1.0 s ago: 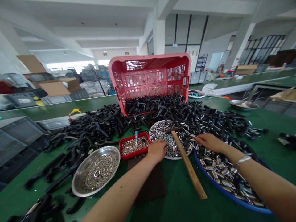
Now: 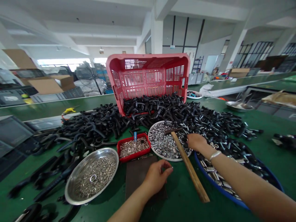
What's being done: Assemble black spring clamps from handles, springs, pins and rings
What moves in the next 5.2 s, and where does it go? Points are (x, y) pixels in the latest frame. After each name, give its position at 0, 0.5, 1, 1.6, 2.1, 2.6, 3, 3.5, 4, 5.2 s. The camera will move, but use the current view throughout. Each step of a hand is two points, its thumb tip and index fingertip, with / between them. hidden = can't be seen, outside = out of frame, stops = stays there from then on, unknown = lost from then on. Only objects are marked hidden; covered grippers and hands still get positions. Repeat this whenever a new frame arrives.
curved black plastic handle: hidden hidden hidden hidden hidden hidden hidden (147, 161) (149, 170) (141, 169)
silver metal clamp lever: hidden hidden (165, 148) (159, 161) (156, 163) (157, 160) (157, 162) (161, 153) (152, 153) (146, 154)
small silver barrel nut: (172, 167) (162, 167) (157, 163) (157, 166) (154, 164) hidden hidden hidden hidden hidden
left hand: (172, 168)/(171, 168) (164, 167)/(162, 168) (157, 162)/(157, 162) (158, 163)/(157, 166) (155, 166)/(156, 166) (126, 133)/(130, 130) (128, 133)/(129, 132) (151, 158)/(151, 157) (156, 165)/(154, 166) (140, 155)/(146, 157)
right hand: (185, 140)/(186, 138) (186, 140)/(188, 137) (164, 151)/(164, 145) (155, 157)/(160, 160) (154, 156)/(157, 158) (153, 162)/(157, 158) (153, 163)/(156, 160) (155, 154)/(157, 150) (146, 156)/(148, 154) (148, 152)/(144, 154)

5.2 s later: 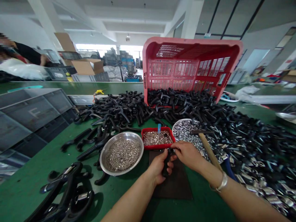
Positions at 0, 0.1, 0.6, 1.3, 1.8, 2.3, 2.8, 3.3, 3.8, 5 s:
curved black plastic handle: (166, 162) (167, 162) (166, 163) (166, 163) (167, 165) (167, 165) (165, 163) (165, 165) (161, 158) (159, 161)
silver metal clamp lever: (173, 149) (173, 149) (173, 148) (171, 150) (171, 151) (172, 151) (168, 149) (166, 145) (163, 147) (160, 144)
black clamp piece with bolt: hidden hidden hidden hidden hidden hidden (211, 139) (174, 154) (166, 164) (170, 149)
left hand: (167, 148)/(173, 152) (168, 148)/(173, 151) (168, 149)/(171, 150) (168, 148)/(168, 154) (168, 150)/(171, 154) (169, 150)/(173, 153) (165, 148)/(170, 153) (164, 150)/(169, 158) (158, 156)/(166, 163) (165, 146)/(165, 151)
right hand: (176, 148)/(170, 148) (177, 148)/(169, 147) (176, 146)/(172, 147) (175, 151)/(170, 146) (171, 153)/(171, 149) (207, 145)/(203, 144) (214, 142)/(213, 137) (177, 158)/(173, 150) (174, 174)/(167, 159) (171, 149)/(172, 150)

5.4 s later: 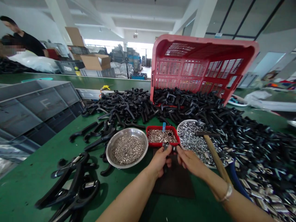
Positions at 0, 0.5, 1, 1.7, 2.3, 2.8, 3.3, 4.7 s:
wooden-handled hammer: (219, 163) (219, 163) (219, 163) (219, 163) (219, 163) (228, 172) (238, 178) (229, 168)
curved black plastic handle: (166, 160) (170, 154) (174, 162) (177, 161) (177, 161) (177, 161) (176, 164) (185, 162)
silver metal clamp lever: (166, 143) (172, 144) (181, 162) (183, 164) (183, 164) (183, 164) (185, 167) (191, 150)
black clamp piece with bolt: (174, 149) (176, 155) (174, 165) (174, 167) (174, 167) (174, 167) (174, 169) (190, 165)
left hand: (172, 145)/(172, 150) (184, 163)/(179, 157) (178, 175)/(174, 153) (161, 133)/(160, 133) (176, 155)/(177, 156) (181, 157)/(177, 156) (180, 164)/(178, 154) (200, 177)/(182, 156)
right hand: (180, 150)/(179, 158) (182, 152)/(185, 173) (182, 163)/(182, 163) (220, 170)/(222, 163) (220, 171)/(223, 162) (220, 172)/(223, 163) (228, 181)/(223, 164) (194, 153)/(185, 151)

